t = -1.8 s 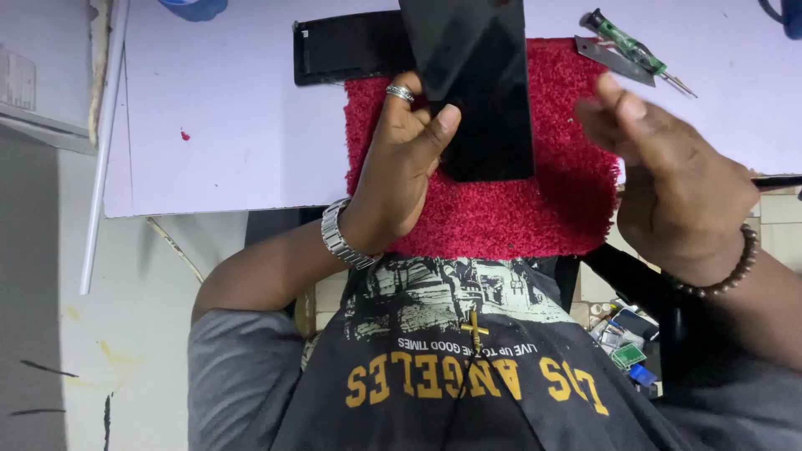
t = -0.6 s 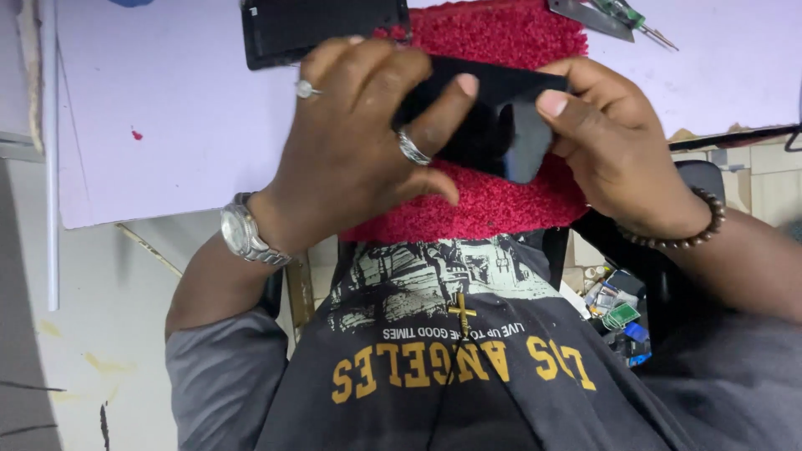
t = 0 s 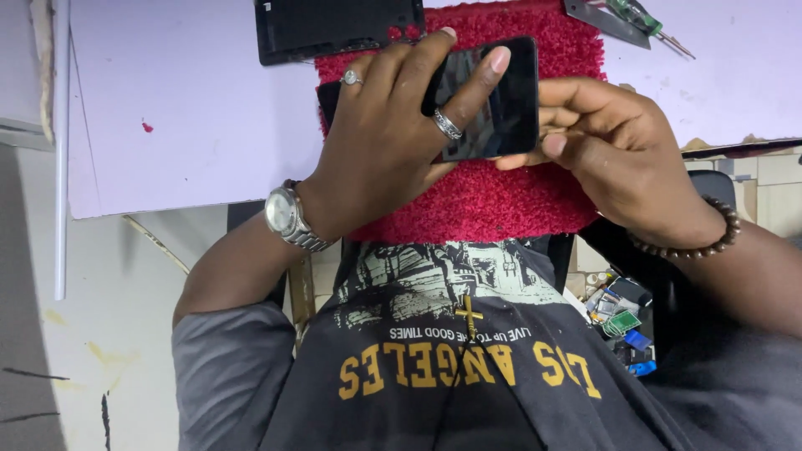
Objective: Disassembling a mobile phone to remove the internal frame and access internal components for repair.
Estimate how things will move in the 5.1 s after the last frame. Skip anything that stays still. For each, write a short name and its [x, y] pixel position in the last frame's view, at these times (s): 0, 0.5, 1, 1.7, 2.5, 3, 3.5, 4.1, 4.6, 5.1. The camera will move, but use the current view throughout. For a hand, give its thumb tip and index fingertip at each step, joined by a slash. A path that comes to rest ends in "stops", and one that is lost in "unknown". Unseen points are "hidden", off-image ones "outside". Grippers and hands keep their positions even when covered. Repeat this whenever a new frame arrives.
black smartphone: [445, 105] [445, 106] [449, 112] [456, 119] [475, 173] [471, 187] [450, 114] [500, 45] [449, 56] [454, 67]
left hand: [472, 142]/[499, 60] [475, 128]/[498, 59] [469, 103]/[513, 79] [477, 174]/[498, 66] [470, 188]/[500, 160] [448, 235]/[516, 129] [443, 88]/[492, 36] [501, 176]/[434, 7] [459, 88]/[440, 46] [462, 90]/[447, 48]
right hand: [543, 137]/[506, 96] [535, 149]/[508, 97] [555, 160]/[522, 111] [547, 158]/[512, 115] [554, 180]/[561, 151] [558, 191]/[560, 171] [563, 130]/[542, 55] [574, 112]/[570, 47] [520, 166]/[496, 117] [518, 163]/[498, 118]

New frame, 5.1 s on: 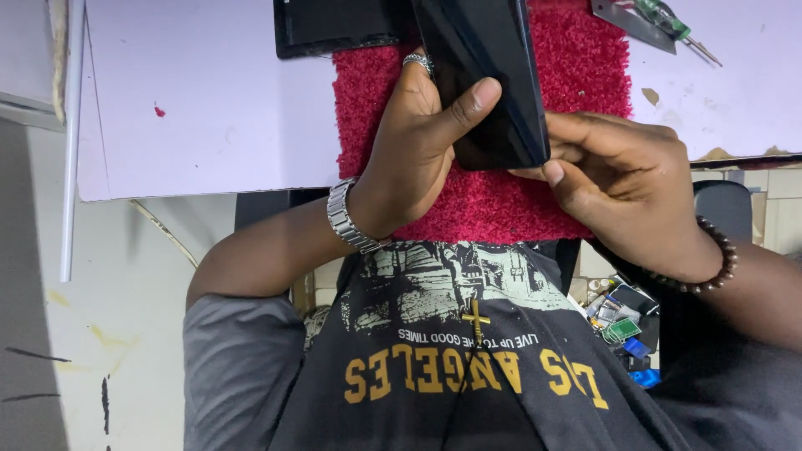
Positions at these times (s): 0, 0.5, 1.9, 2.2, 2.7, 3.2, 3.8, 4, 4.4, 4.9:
black smartphone: [482, 65] [484, 66] [467, 65] [474, 68] [477, 70] [485, 69] [489, 72] [489, 71] [496, 76] [496, 77]
left hand: [490, 89]/[475, 45] [490, 90]/[478, 46] [479, 103]/[439, 109] [471, 104]/[440, 118] [473, 102]/[462, 82] [475, 85]/[450, 18] [478, 89]/[456, 24] [479, 87]/[456, 25] [486, 97]/[450, 28] [488, 98]/[458, 20]
right hand: [543, 166]/[524, 119] [545, 158]/[530, 118] [547, 152]/[525, 124] [553, 160]/[531, 130] [552, 160]/[535, 134] [545, 155]/[533, 122] [540, 160]/[529, 128] [546, 159]/[529, 133] stops

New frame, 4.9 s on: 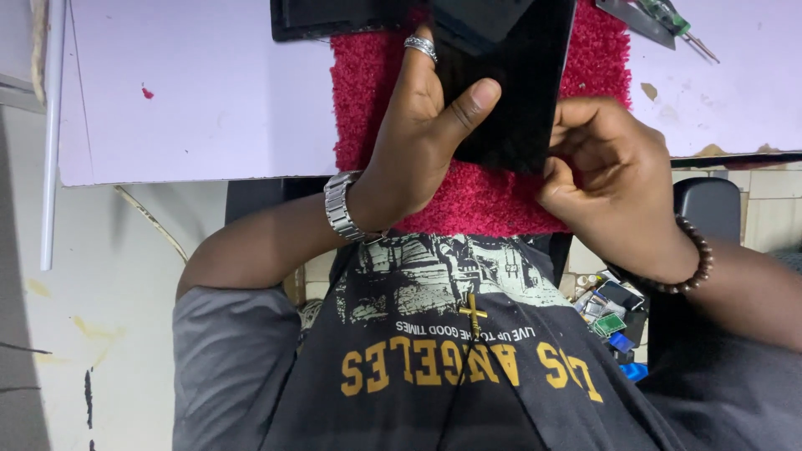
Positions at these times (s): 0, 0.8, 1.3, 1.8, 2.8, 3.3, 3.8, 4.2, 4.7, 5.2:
black smartphone: [501, 65] [517, 69] [563, 92] [575, 102] [581, 120] [569, 111] [566, 70] [574, 79] [567, 83] [546, 115]
left hand: [493, 86]/[463, 5] [502, 93]/[488, 13] [523, 138]/[493, 59] [526, 150]/[487, 71] [528, 164]/[503, 84] [521, 144]/[526, 76] outside/[548, 4] [619, 10]/[564, 11] [622, 7]/outside [628, 75]/[548, 57]
right hand: [548, 163]/[538, 125] [555, 157]/[564, 98] [606, 121]/outside [623, 100]/[683, 9] [690, 93]/[667, 44] [674, 101]/[676, 76] [626, 115]/[641, 33] [631, 125]/[645, 47] [632, 116]/[645, 25] [618, 121]/[618, 55]

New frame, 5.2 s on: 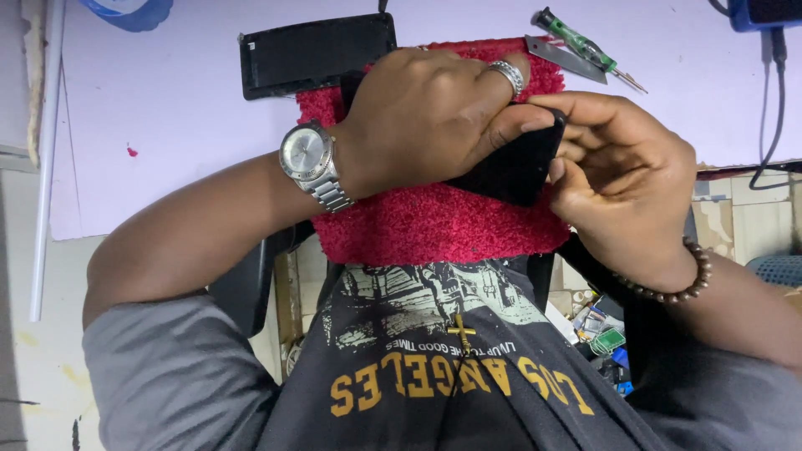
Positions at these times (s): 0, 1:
black smartphone: [482, 157] [516, 55]
right hand: [547, 158]/[538, 103] [627, 81]/[626, 71]

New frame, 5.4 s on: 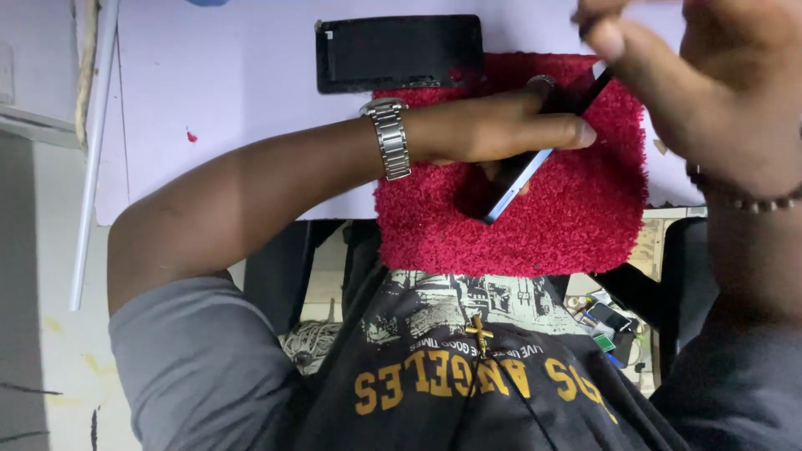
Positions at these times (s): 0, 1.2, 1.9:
black smartphone: [549, 140] [558, 127] [563, 122]
left hand: [592, 135]/[567, 131] [588, 132]/[548, 124] [589, 129]/[547, 122]
right hand: [589, 20]/[601, 20] [533, 196]/[524, 200] [544, 195]/[520, 203]

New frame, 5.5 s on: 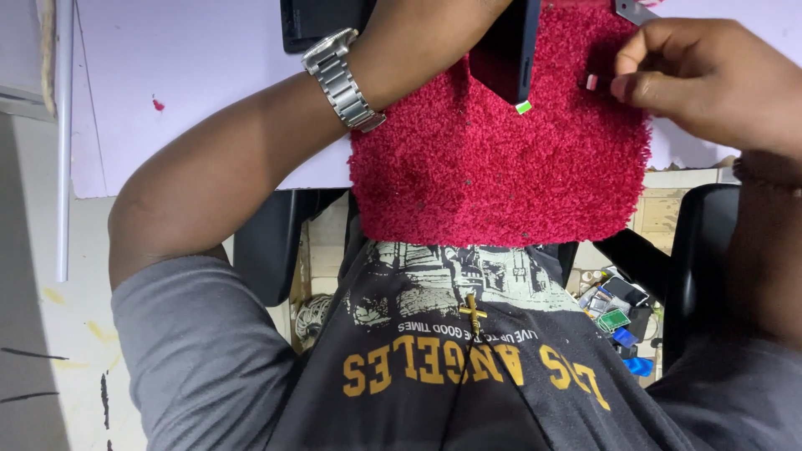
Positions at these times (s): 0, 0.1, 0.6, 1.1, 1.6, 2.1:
black smartphone: [511, 40] [511, 43] [556, 41] [624, 28] [571, 100] [567, 108]
left hand: [421, 30]/[428, 8] [490, 27]/[505, 0] [538, 24]/outside [586, 127]/outside [569, 83]/[623, 16] [564, 76]/[622, 25]
right hand: [625, 88]/[620, 85] [627, 77]/[636, 80] [569, 135]/[569, 72] [659, 61]/[660, 46] [630, 144]/[627, 60] [602, 156]/[622, 74]

